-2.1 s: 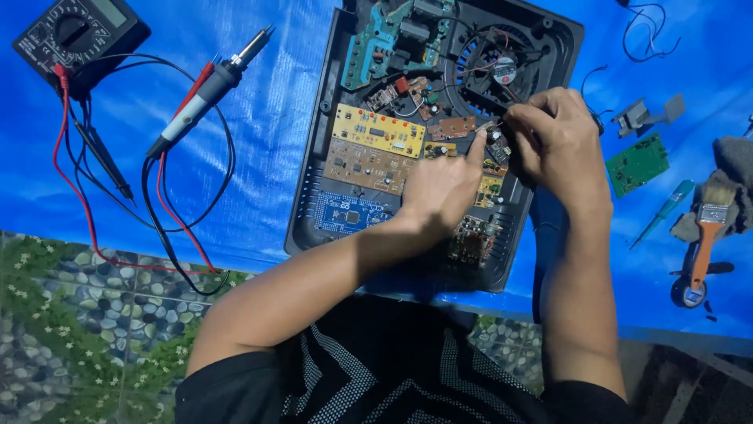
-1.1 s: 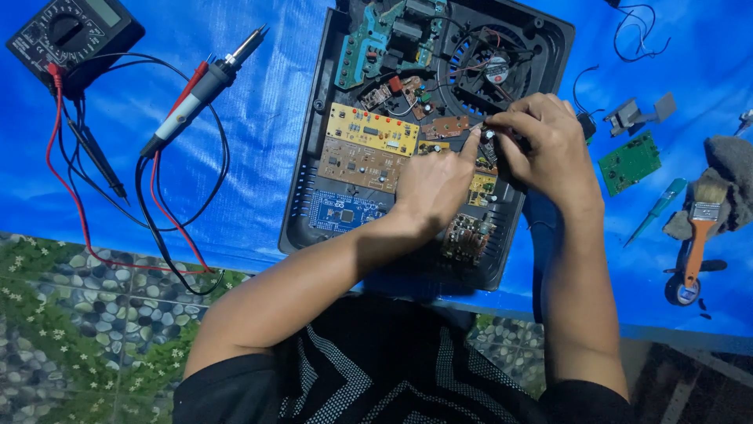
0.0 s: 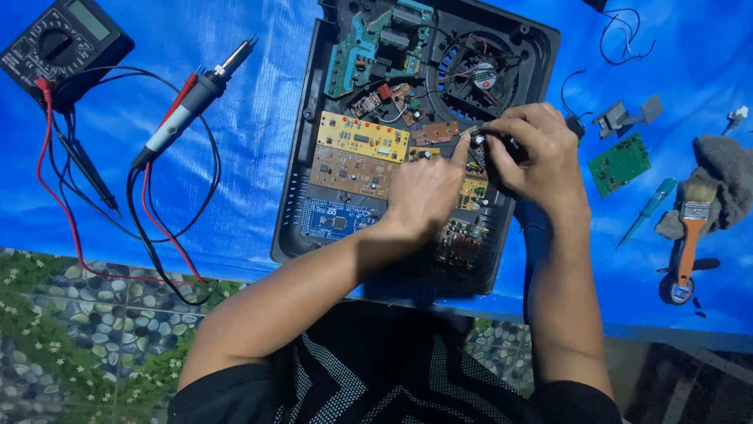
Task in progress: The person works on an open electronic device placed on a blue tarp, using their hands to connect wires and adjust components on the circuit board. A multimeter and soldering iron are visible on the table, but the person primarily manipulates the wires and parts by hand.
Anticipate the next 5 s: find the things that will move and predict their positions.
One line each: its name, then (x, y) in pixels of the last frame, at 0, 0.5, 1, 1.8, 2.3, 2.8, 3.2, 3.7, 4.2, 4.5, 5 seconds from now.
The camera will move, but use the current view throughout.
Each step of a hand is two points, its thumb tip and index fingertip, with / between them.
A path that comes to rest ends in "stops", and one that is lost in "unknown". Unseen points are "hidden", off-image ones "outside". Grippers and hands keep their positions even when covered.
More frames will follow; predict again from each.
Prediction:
left hand: (444, 163)/(459, 134) (438, 161)/(458, 133) (442, 178)/(465, 130) (268, 202)/(260, 177) (276, 201)/(283, 181) (276, 206)/(287, 187) stops
right hand: (491, 131)/(485, 128) (491, 132)/(489, 125) (494, 131)/(490, 120) (509, 121)/(502, 113) (505, 124)/(500, 117) (491, 131)/(486, 122) (450, 138)/(450, 120) stops

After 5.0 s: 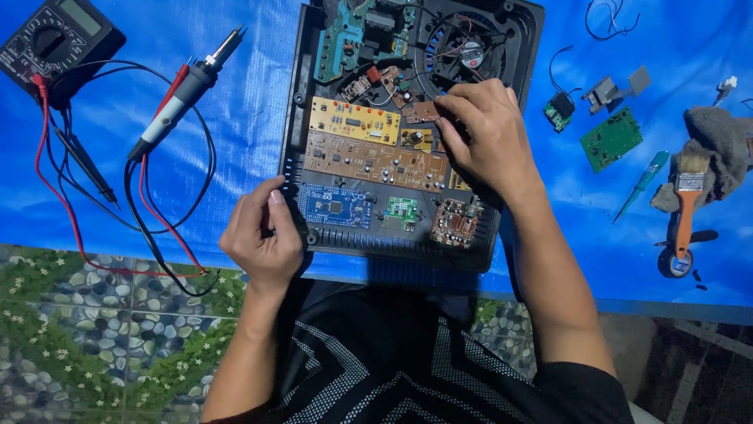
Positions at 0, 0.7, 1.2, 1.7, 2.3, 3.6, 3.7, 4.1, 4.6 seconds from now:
short thin black wire: (549, 64) (549, 64) (549, 64) (549, 64) (549, 64) (571, 53) (599, 61) (574, 154) (487, 217)
left hand: (269, 191)/(282, 177) (273, 193)/(279, 175) (275, 191)/(282, 174) (275, 191)/(281, 176) (276, 192)/(283, 176) (276, 194)/(279, 178) (266, 209)/(269, 193) (378, 228)/(365, 192) (477, 238)/(474, 255)
right hand: (441, 117)/(439, 100) (460, 120)/(460, 90) (472, 130)/(473, 104) (483, 126)/(481, 103) (543, 109)/(546, 83) (576, 72)/(577, 67) (594, 69)/(600, 61) (591, 151)/(579, 148) (504, 218)/(499, 215)

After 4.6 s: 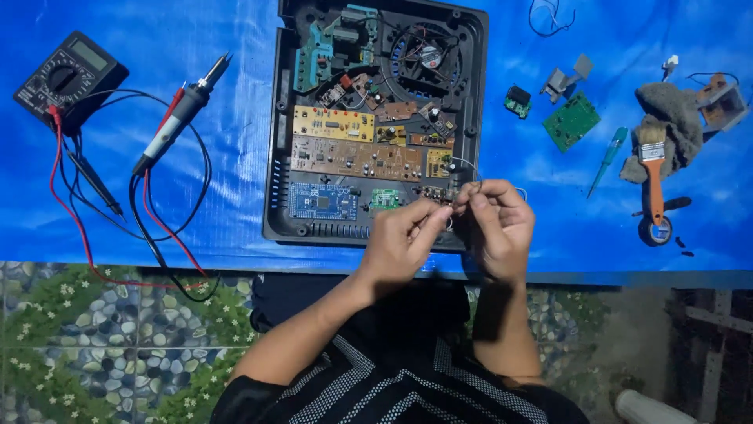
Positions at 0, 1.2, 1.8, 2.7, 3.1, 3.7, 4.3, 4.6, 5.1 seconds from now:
short thin black wire: (460, 194) (375, 286) (384, 279) (412, 266) (417, 270) (448, 259) hidden hidden hidden
left hand: (450, 213)/(449, 230) (372, 258)/(379, 266) (351, 252)/(359, 295) (417, 267)/(402, 306) (422, 285)/(400, 319) (432, 272)/(429, 296) (418, 293)/(405, 303) (353, 241)/(352, 251) (267, 202)/(275, 204)
right hand: (479, 195)/(475, 194) (413, 290)/(408, 294) (428, 296)/(425, 303) (422, 268)/(413, 265) (419, 279)/(418, 268) (477, 240)/(474, 236) (587, 209)/(588, 205) (416, 178)/(399, 171) (374, 165)/(363, 146)

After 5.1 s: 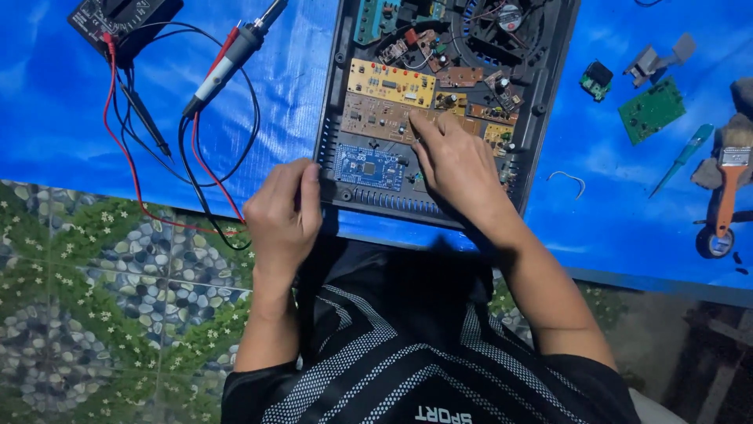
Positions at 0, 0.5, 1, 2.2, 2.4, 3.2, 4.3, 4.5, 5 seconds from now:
left hand: (311, 166)/(318, 169) (319, 164)/(326, 163) (329, 171)/(338, 169) (406, 230)/(414, 229) (412, 240)/(420, 233) (431, 243)/(432, 240) (423, 238)/(424, 238) (414, 234)/(427, 237) (401, 227)/(408, 230)
right hand: (422, 140)/(414, 117) (424, 138)/(412, 118) (429, 160)/(418, 128) (447, 226)/(449, 222) (443, 240)/(446, 228) (437, 248)/(432, 240) (444, 239)/(446, 217) (445, 238)/(441, 220) (501, 152)/(496, 147)

